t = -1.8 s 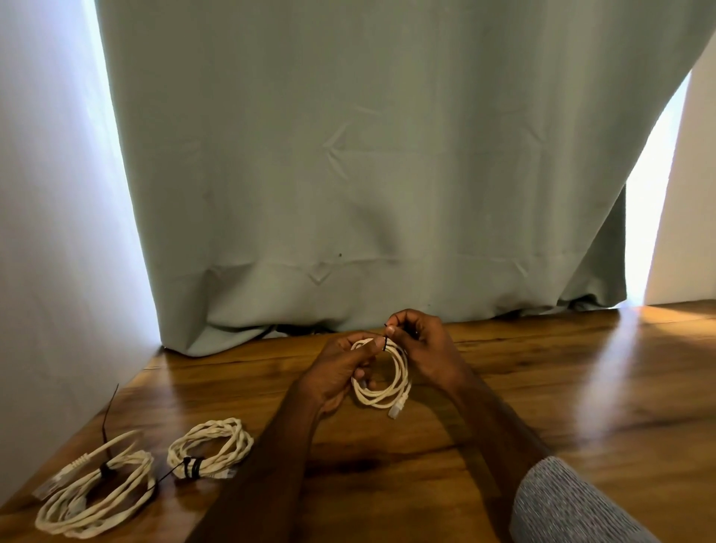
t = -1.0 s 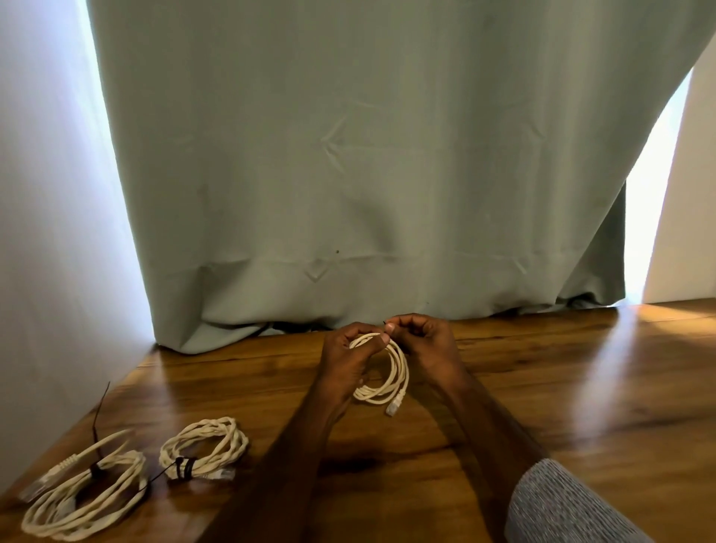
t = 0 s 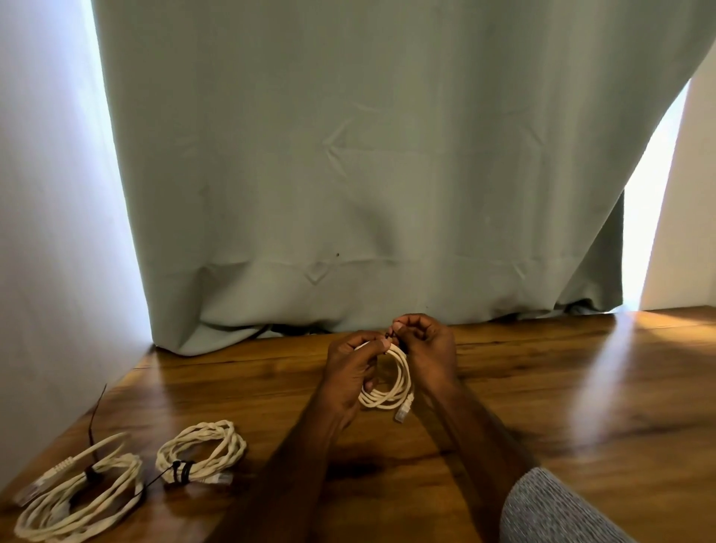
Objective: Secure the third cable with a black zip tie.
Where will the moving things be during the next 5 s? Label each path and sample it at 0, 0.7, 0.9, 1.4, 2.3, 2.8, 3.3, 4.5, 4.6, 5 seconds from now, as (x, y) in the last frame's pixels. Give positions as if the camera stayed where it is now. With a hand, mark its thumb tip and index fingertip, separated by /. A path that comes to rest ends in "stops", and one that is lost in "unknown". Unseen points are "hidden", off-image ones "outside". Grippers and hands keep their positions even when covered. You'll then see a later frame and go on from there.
right hand: (397, 327)/(394, 324) (385, 338)/(383, 330) (382, 340)/(379, 333) (382, 340)/(378, 334) (383, 340)/(382, 330) (385, 340)/(390, 333) (386, 340)/(392, 336) (393, 333)/(388, 338) (396, 326)/(389, 331) (390, 327)/(385, 330)

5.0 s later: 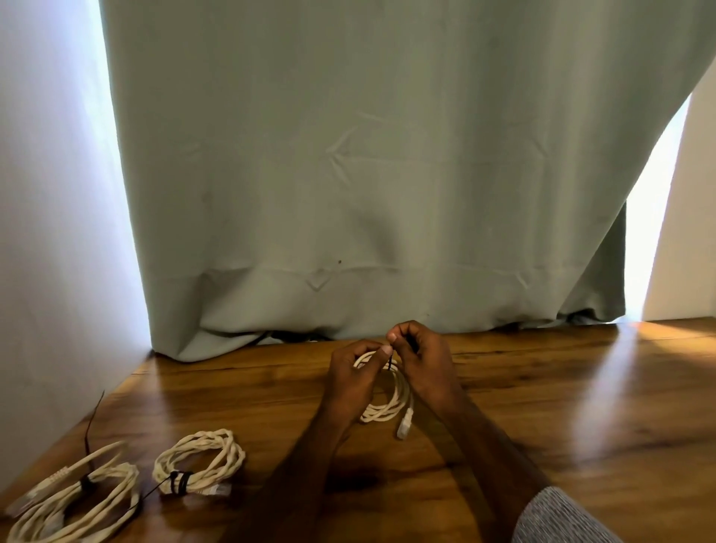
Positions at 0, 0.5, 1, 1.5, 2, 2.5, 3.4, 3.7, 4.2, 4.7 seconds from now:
left hand: (386, 345)/(391, 351) (381, 349)/(386, 350) (370, 349)/(374, 351) (362, 337)/(379, 352) (382, 346)/(393, 351) (389, 346)/(397, 348) (390, 352)/(397, 356) (400, 358)/(401, 347) (389, 360)/(395, 354) (386, 363)/(391, 360)
right hand: (392, 335)/(388, 339) (394, 329)/(389, 334) (376, 356)/(375, 344) (386, 342)/(383, 352) (402, 337)/(400, 346) (398, 335)/(396, 342) (398, 337)/(395, 343) (403, 329)/(399, 334) (393, 344)/(391, 341) (397, 350)/(395, 347)

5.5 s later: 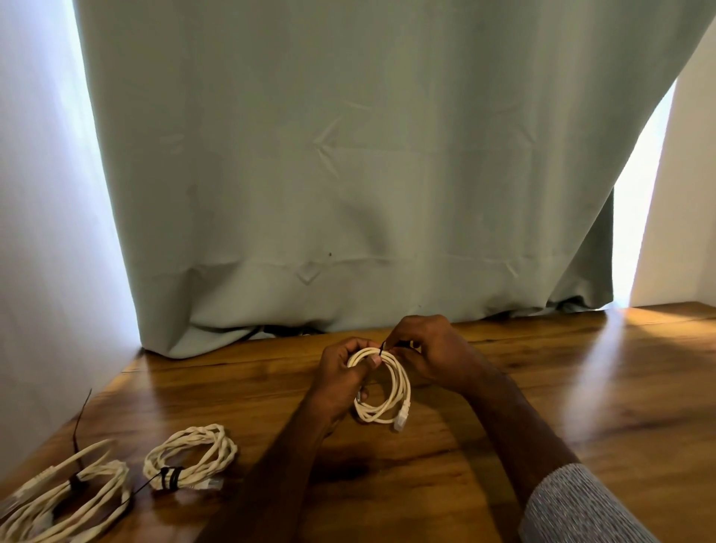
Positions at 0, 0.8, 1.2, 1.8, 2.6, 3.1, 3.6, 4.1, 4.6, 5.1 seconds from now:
small coiled white cable with black tie: (380, 386) (379, 388) (378, 388) (380, 390) (381, 391) (375, 391) (376, 395) (387, 395) (378, 382) (375, 368)
left hand: (377, 355)/(381, 351) (377, 357)/(379, 352) (376, 357)/(378, 352) (380, 360)/(384, 355) (378, 359)/(382, 357) (373, 361)/(377, 357) (377, 365)/(382, 363) (385, 365)/(388, 364) (373, 352)/(375, 345) (376, 346)/(373, 336)
right hand: (390, 349)/(383, 345) (386, 346)/(378, 345) (389, 345)/(382, 343) (386, 349)/(380, 341) (373, 347)/(374, 348) (391, 347)/(382, 339) (387, 355)/(383, 352) (378, 352)/(378, 348) (372, 339)/(373, 334) (373, 330)/(378, 335)

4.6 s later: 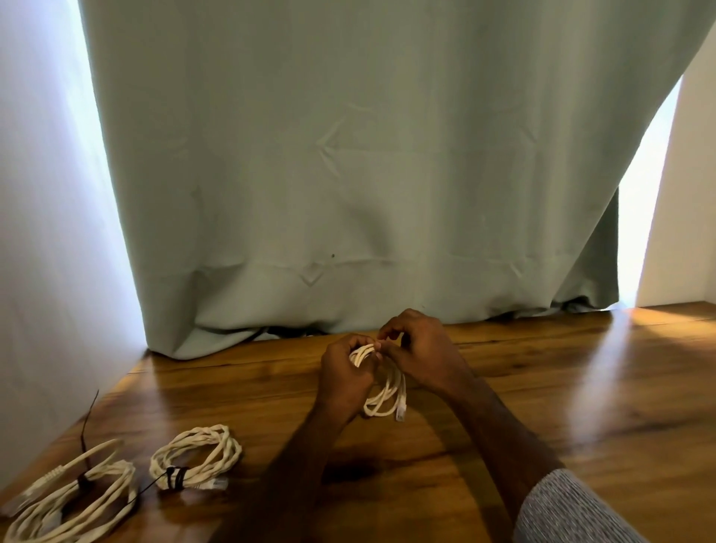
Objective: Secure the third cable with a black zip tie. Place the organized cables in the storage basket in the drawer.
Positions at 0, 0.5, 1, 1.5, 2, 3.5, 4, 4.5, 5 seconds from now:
small coiled white cable with black tie: (381, 383) (377, 369) (381, 368) (364, 363) (351, 382) (305, 450) stops
large coiled white cable with long zip tie: (72, 498) (72, 498) (72, 498) (72, 498) (72, 498) (72, 498) (85, 501) (91, 496) (202, 412)
twisted white cable coil with black bands: (195, 458) (195, 458) (195, 458) (195, 458) (195, 458) (195, 458) (188, 461) (188, 451) (285, 388)
left hand: (376, 353)/(378, 345) (380, 347)/(376, 337) (384, 350)/(383, 343) (368, 342)/(371, 343) (342, 360)/(348, 359) outside (79, 498)/(45, 504) (76, 476)/(60, 488) (183, 414)/(173, 426)
right hand: (375, 340)/(376, 335) (376, 331)/(381, 336) (380, 331)/(384, 336) (362, 330)/(361, 339) (355, 364)/(362, 350) (224, 413)/(240, 409) (204, 438)/(225, 435) (212, 424)/(222, 427) (310, 369)/(320, 383)

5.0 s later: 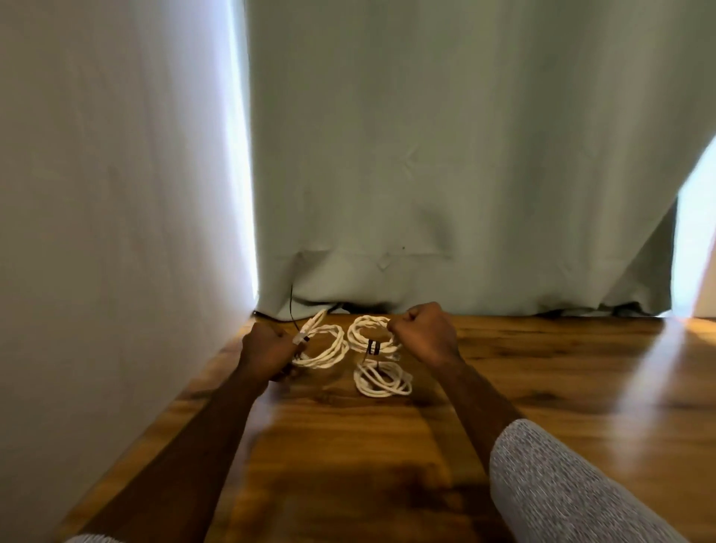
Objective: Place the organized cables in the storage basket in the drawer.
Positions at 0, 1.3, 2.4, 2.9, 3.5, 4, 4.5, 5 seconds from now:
small coiled white cable with black tie: (383, 378) (383, 378) (383, 378) (383, 378) (383, 378) (383, 378) (394, 379) (413, 383)
large coiled white cable with long zip tie: (320, 343) outside hidden hidden hidden hidden hidden hidden
twisted white cable coil with black bands: (373, 336) outside hidden hidden hidden hidden hidden hidden
left hand: (305, 344)/(298, 351) outside outside outside (715, 418)/(684, 437) (379, 341)/(362, 364) (352, 356)/(343, 378) (377, 356)/(363, 376)
right hand: (391, 324)/(398, 334) outside unknown

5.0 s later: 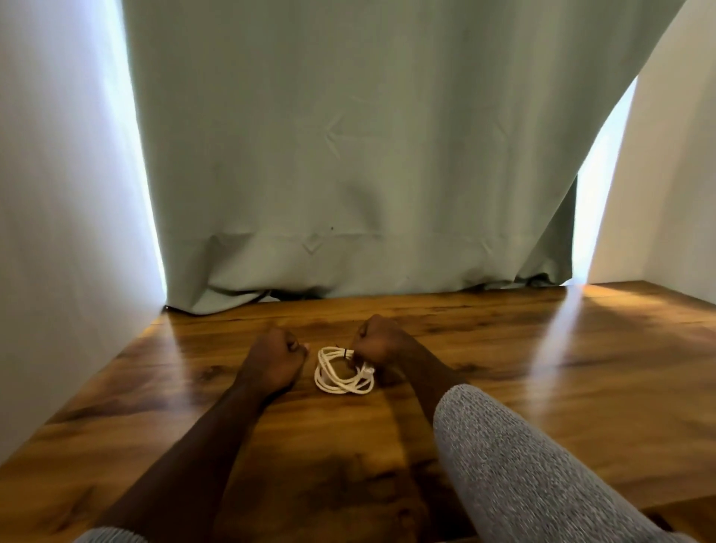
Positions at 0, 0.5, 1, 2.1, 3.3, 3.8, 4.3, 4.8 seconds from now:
small coiled white cable with black tie: (343, 371) (513, 364) outside outside hidden hidden hidden hidden
left hand: (306, 346)/(290, 369) (468, 352)/(455, 367) outside outside unknown
right hand: (351, 364)/(356, 358) (528, 351)/(535, 360) outside outside unknown

